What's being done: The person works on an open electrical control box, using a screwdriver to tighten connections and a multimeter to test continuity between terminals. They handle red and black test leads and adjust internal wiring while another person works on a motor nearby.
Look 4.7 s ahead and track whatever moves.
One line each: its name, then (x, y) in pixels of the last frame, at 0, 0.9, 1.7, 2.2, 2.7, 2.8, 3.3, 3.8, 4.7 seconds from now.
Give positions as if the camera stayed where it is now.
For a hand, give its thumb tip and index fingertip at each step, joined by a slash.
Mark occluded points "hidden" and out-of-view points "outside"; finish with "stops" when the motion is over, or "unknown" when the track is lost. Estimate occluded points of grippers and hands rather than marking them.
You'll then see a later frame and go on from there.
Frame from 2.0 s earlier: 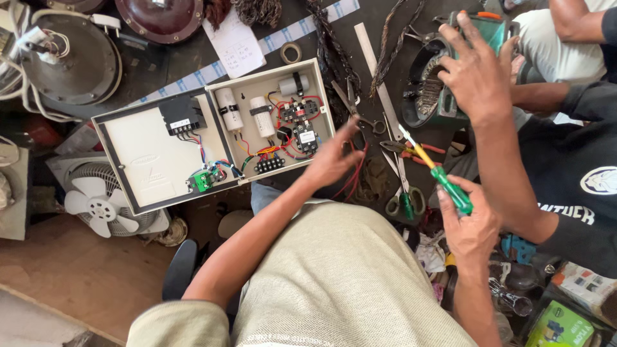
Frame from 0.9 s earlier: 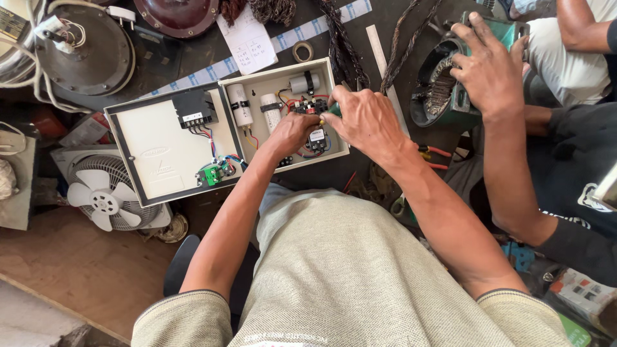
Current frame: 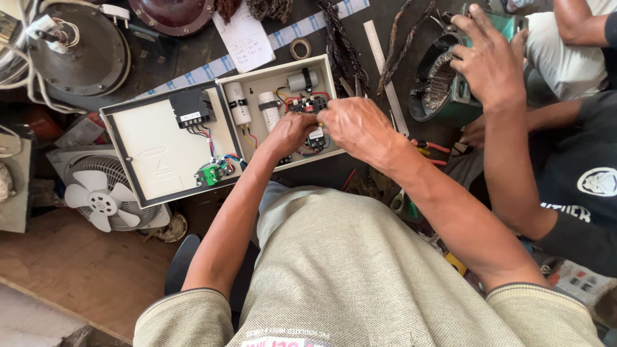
green-handled screwdriver with yellow shaft: (322, 121) hidden (323, 117) (331, 118) (340, 119) (339, 121) (335, 120) (335, 132) (331, 143)
left hand: (316, 127)/(318, 122) (315, 131)/(315, 128) (321, 126)/(317, 120) (325, 127)/(317, 120) (312, 130)/(324, 115) (314, 131)/(327, 120) (320, 133)/(324, 130) (319, 135)/(322, 132) (297, 125)/(299, 111)
right hand: (322, 128)/(331, 123) (302, 121)/(298, 109) (317, 128)/(332, 108) (320, 124)/(329, 110) (344, 123)/(346, 107) (341, 127)/(346, 109) (332, 125)/(343, 108) (324, 138)/(350, 129) (332, 129)/(327, 123)

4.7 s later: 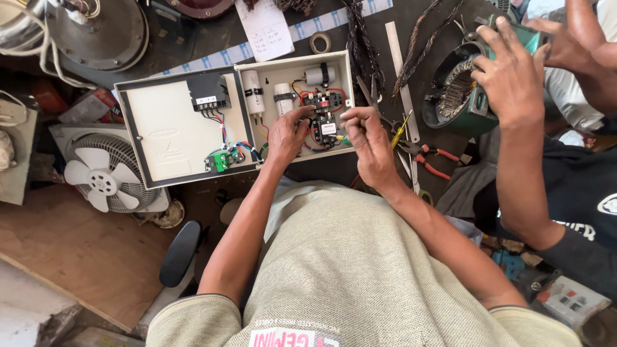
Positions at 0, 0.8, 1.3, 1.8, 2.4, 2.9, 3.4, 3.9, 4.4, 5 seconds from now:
green-handled screwdriver with yellow shaft: (345, 140) (347, 139) (369, 138) (402, 162) (395, 160) stops
left hand: (307, 120)/(311, 107) (302, 128)/(304, 114) (322, 127)/(331, 108) (322, 125)/(341, 108) (325, 125)/(342, 105) (320, 129)/(349, 102) (319, 122)/(352, 93) (321, 117)/(352, 90) (322, 119)/(352, 90) (324, 121)/(353, 91)
right hand: (347, 125)/(341, 119) (341, 145)/(334, 127) (380, 143)/(380, 130) (404, 172)/(410, 169) (323, 134)/(329, 126) (329, 138)/(334, 121) (327, 136)/(334, 117) (328, 134)/(334, 109) stops

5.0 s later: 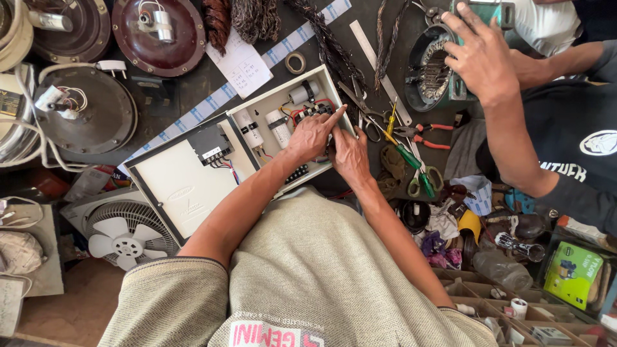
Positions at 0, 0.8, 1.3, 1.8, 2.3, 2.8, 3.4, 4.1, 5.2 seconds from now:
small black contactor cover with white label: (330, 141) (330, 141) (330, 141) (330, 141) (326, 139) (328, 140) (313, 143) (293, 148) (320, 193)
left hand: (324, 136)/(343, 102) (323, 135)/(344, 102) (324, 131)/(345, 104) (321, 132)/(348, 103) (334, 125)/(328, 81) (333, 130)/(346, 91) (332, 137)/(369, 128) (300, 160)/(300, 117) (332, 202)/(321, 176)
right hand: (334, 151)/(333, 124) (331, 148)/(334, 128) (336, 144)/(340, 131) (371, 143)/(375, 136) (341, 131)/(343, 122) (364, 128)/(369, 121) (375, 153)/(378, 149) (370, 152)/(371, 145) (377, 153)/(378, 132)

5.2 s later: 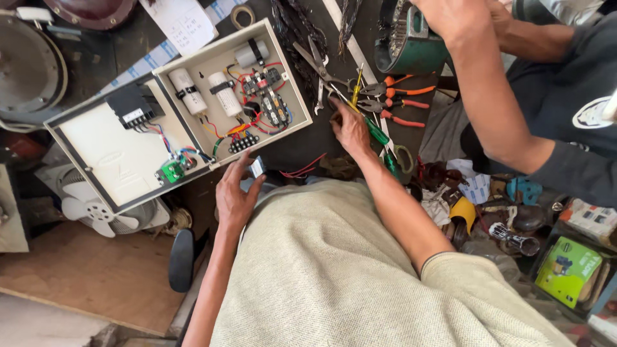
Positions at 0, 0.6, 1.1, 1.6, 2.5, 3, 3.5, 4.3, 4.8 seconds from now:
small black contactor cover with white label: (257, 168) (266, 167) (272, 169) (299, 162) (328, 123) stops
left hand: (264, 177)/(248, 147) (274, 176)/(261, 150) (279, 177)/(260, 146) (301, 172)/(290, 137) (277, 191)/(266, 176) (258, 206)/(250, 202) (263, 198)/(255, 192) (283, 165)/(281, 162) (286, 173)/(279, 167)
right hand: (333, 123)/(332, 98) (334, 126)/(327, 107) (335, 122)/(327, 109) (307, 162)/(304, 156) (334, 128)/(337, 113) (336, 150)/(346, 153) stops

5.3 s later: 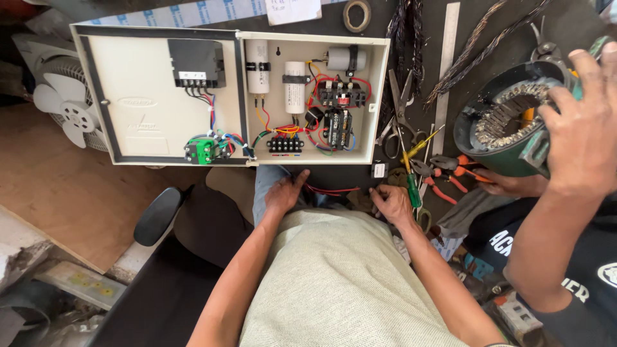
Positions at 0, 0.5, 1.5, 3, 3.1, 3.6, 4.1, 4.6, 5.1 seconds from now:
left hand: (306, 174)/(292, 178) (305, 167)/(288, 176) (309, 180)/(302, 184) (309, 159)/(308, 155) (310, 158)/(309, 154) (321, 124)/(322, 117) (321, 119)/(319, 104) (321, 124)/(315, 109) (320, 127)/(309, 110)
right hand: (371, 189)/(374, 200) (369, 186)/(373, 198) (367, 185)/(372, 197) (353, 130)/(358, 123) (352, 131)/(357, 124) (351, 131)/(357, 117) (364, 130)/(356, 113) (361, 132)/(361, 107) (356, 139)/(362, 127)

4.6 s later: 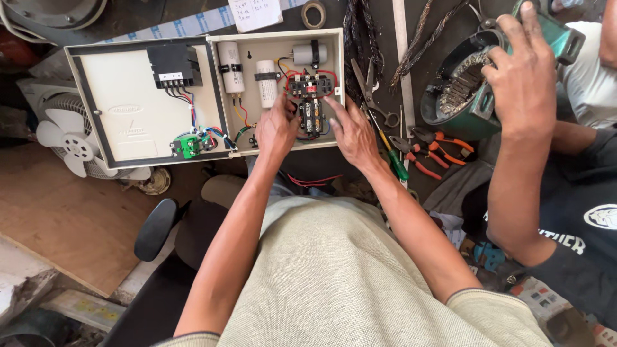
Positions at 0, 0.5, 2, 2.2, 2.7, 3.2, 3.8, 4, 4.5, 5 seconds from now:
loose red wires: (310, 181) (310, 181) (310, 181) (310, 181) (310, 181) (310, 181) (310, 181) (317, 181) (303, 177) (294, 182)
left hand: (297, 118)/(290, 106) (298, 124)/(285, 109) (281, 168)/(266, 133) (279, 167)/(268, 136) (280, 169)/(270, 139) (280, 179)/(280, 154) (303, 194)/(288, 173) (304, 184)/(293, 176) (294, 189)/(289, 190) (302, 211)/(297, 212)
right hand: (334, 121)/(330, 97) (331, 128)/(334, 117) (349, 134)/(353, 103) (350, 137)/(356, 106) (349, 140)/(356, 107) (348, 137)/(354, 108) (371, 171)/(372, 152) (372, 174)/(372, 157) (371, 175)/(369, 162) (357, 185)/(355, 173)

